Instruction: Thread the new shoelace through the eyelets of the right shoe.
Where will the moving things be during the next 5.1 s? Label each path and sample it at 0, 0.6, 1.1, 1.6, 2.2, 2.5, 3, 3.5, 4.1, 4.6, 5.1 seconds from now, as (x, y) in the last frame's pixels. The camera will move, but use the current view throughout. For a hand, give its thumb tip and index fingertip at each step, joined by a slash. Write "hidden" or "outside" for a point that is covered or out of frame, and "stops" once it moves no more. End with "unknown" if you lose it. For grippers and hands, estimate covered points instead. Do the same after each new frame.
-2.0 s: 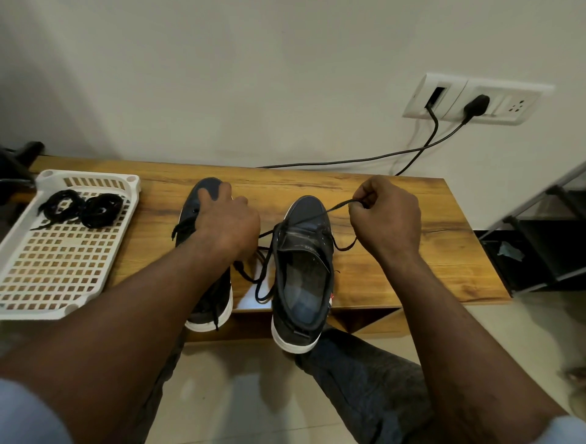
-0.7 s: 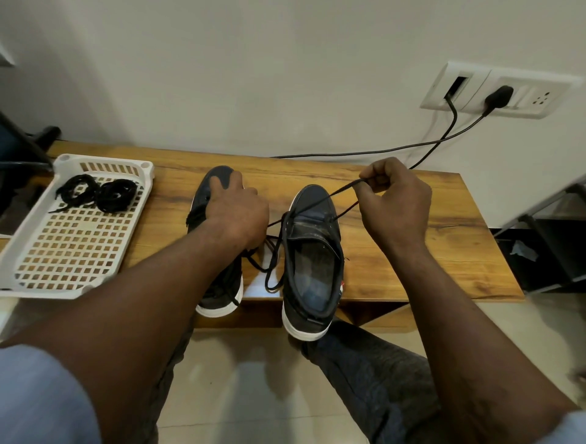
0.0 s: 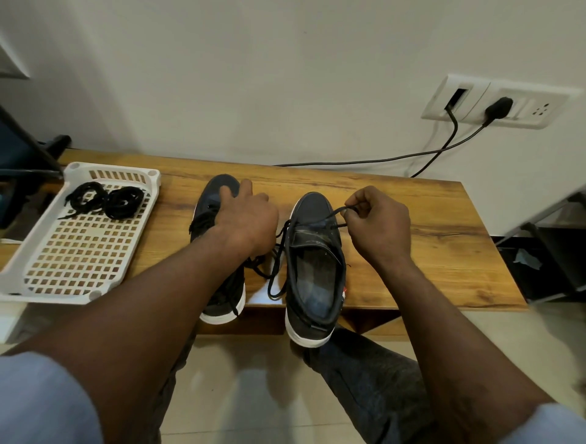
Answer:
black shoelace: (302, 224) (286, 229) (283, 232) (278, 244) (277, 248) (279, 246) (276, 235) (286, 213) (303, 214) (314, 217) (321, 225)
left hand: (264, 236)/(261, 229) (263, 234)/(259, 230) (260, 237)/(257, 235) (274, 227)/(277, 227) (276, 230)/(273, 231) (284, 221)/(284, 222) (290, 197)/(293, 196) (308, 143)/(326, 138) (308, 158)/(323, 155) (308, 170)/(326, 171) (315, 163)/(340, 156)
right hand: (348, 209)/(347, 204) (335, 218)/(335, 209) (337, 215)/(338, 208) (314, 232)/(324, 221) (325, 230)/(331, 221) (325, 230)/(331, 222) (318, 228)/(330, 224) (350, 180)/(348, 190) (343, 203)/(345, 209) (340, 207)/(347, 206) (328, 202)/(336, 193)

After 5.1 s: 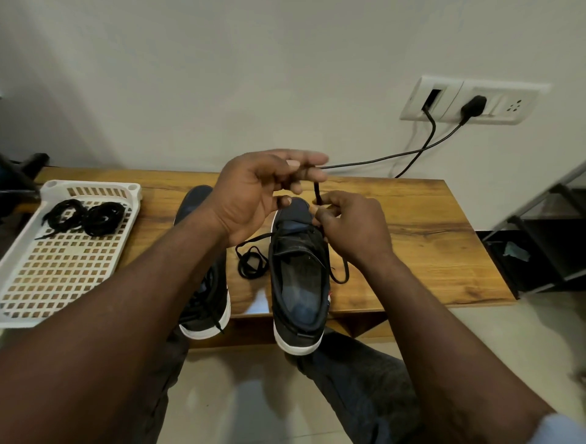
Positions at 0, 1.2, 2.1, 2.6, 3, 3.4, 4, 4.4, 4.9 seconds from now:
black shoelace: (302, 232) (324, 241) (329, 240) (317, 223) (300, 195) (296, 197) (301, 203) (303, 211) (309, 218)
left hand: (290, 169)/(315, 161) (309, 234)/(314, 228) (307, 231)/(314, 225) (314, 193)/(310, 179) (283, 129)/(267, 108) (282, 146)/(291, 123) (280, 159)/(287, 146) (280, 167)/(290, 150) (299, 176)/(303, 156)
right hand: (309, 208)/(317, 198) (328, 239)/(326, 238) (337, 243)/(340, 228) (338, 250)/(335, 254) (347, 255)/(346, 253) (334, 239)/(328, 240) (329, 239)/(326, 236) (344, 250)/(344, 250) (330, 239)/(325, 226)

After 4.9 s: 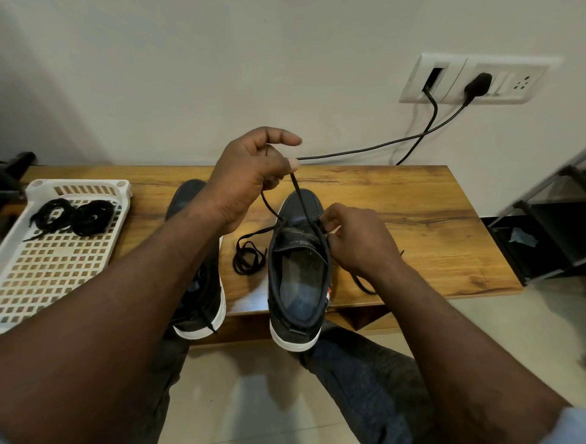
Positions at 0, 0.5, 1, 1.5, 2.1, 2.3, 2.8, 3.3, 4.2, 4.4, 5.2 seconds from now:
black shoelace: (304, 211) (303, 222) (316, 228) (316, 228) (297, 230) (295, 229) (293, 229) (299, 228) (316, 229) (314, 227) (297, 228)
left hand: (291, 166)/(295, 144) (294, 187)/(298, 170) (293, 216)/(299, 198) (292, 224)/(300, 205) (280, 218)/(270, 230) (275, 219)/(269, 233) (262, 224)/(255, 231) (283, 223)/(268, 234) (292, 242)/(293, 248) (295, 251)/(292, 254) (273, 223)/(261, 229)
right hand: (327, 232)/(322, 218) (338, 249)/(340, 238) (344, 248)/(345, 237) (336, 242)/(337, 230) (322, 220)/(322, 231) (314, 219)/(319, 239) (319, 217)/(326, 234) (326, 223)/(323, 234) (329, 219)/(330, 230) (332, 219)/(334, 227) (323, 221)/(327, 234)

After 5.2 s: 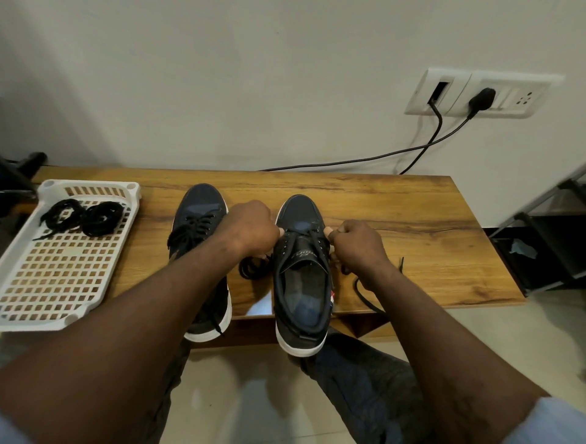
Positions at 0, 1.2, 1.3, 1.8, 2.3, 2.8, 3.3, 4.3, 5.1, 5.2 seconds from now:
black shoelace: (303, 233) (306, 231) (306, 230) (320, 204) (328, 182) (335, 176) (341, 174) (323, 202) (289, 236) (287, 237)
left hand: (280, 228)/(268, 234) (261, 167)/(258, 154) (276, 164)/(277, 151) (329, 176)/(335, 186) (296, 197)/(288, 205) (318, 174)/(313, 185) (321, 174)/(318, 190) (288, 208)/(275, 203) (275, 234)/(273, 240) (274, 233)/(273, 239)
right hand: (329, 228)/(332, 240) (359, 174)/(356, 165) (357, 172)/(354, 162) (350, 173)/(344, 161) (383, 168)/(376, 159) (359, 178)/(352, 170) (357, 178)/(353, 170) (343, 179)/(335, 172) (299, 234)/(293, 237) (295, 236)/(290, 239)

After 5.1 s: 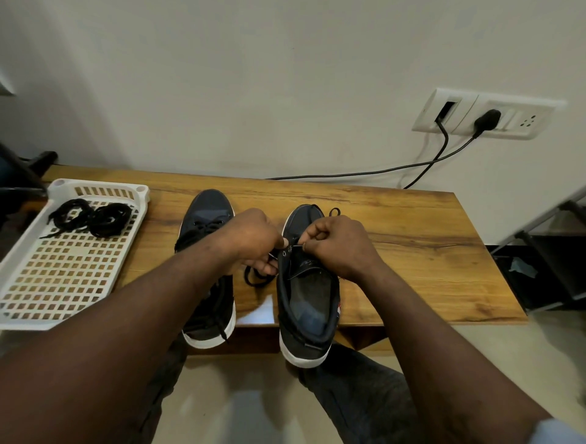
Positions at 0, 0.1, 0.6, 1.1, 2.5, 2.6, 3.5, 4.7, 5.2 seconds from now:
dark gray sneaker with white sole: (308, 282) (307, 282) (308, 282) (308, 279) (308, 279) (308, 279) (308, 279) (308, 279) (323, 281)
black shoelace: (297, 245) (294, 246) (293, 242) (311, 226) (319, 222) (320, 221) (316, 219) (320, 230) (319, 230)
left hand: (282, 242)/(280, 249) (282, 241)/(280, 247) (281, 249)/(285, 251) (271, 246)/(278, 240) (265, 252)/(263, 250) (270, 249)/(272, 247) (272, 244)/(270, 249) (272, 250)/(275, 245) (288, 244)/(293, 246)
right hand: (307, 244)/(300, 246) (302, 245)/(297, 248) (297, 245)/(303, 236) (339, 197)/(347, 190) (367, 178)/(371, 167) (369, 178)/(372, 167) (360, 179)/(355, 171) (352, 206)/(355, 190) (343, 215)/(346, 193)

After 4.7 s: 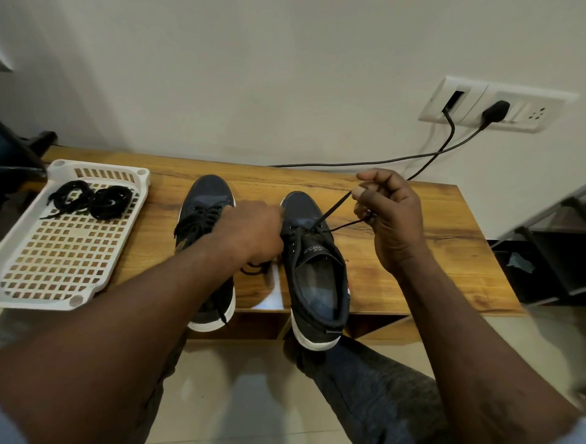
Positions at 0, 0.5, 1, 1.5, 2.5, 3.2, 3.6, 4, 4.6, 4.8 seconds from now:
black shoelace: (322, 218) (321, 218) (325, 224) (320, 232) (312, 235) (281, 255) (283, 253) (277, 239) (286, 219) (296, 222)
left hand: (273, 237)/(276, 232) (289, 231)/(295, 233) (284, 235)/(291, 232) (281, 250)/(280, 250) (290, 238)/(288, 237) (291, 247)/(286, 250) (304, 232)/(299, 236) (325, 187)/(325, 190) (322, 152)/(338, 149) (322, 164)/(339, 166)
right hand: (355, 194)/(359, 178) (346, 203)/(350, 181) (353, 204)/(353, 192) (363, 210)/(363, 210) (332, 233)/(336, 225) (332, 231)/(339, 239) (331, 229)/(341, 234) (318, 217)/(333, 221) (333, 202)/(345, 192) (327, 174)/(326, 177)

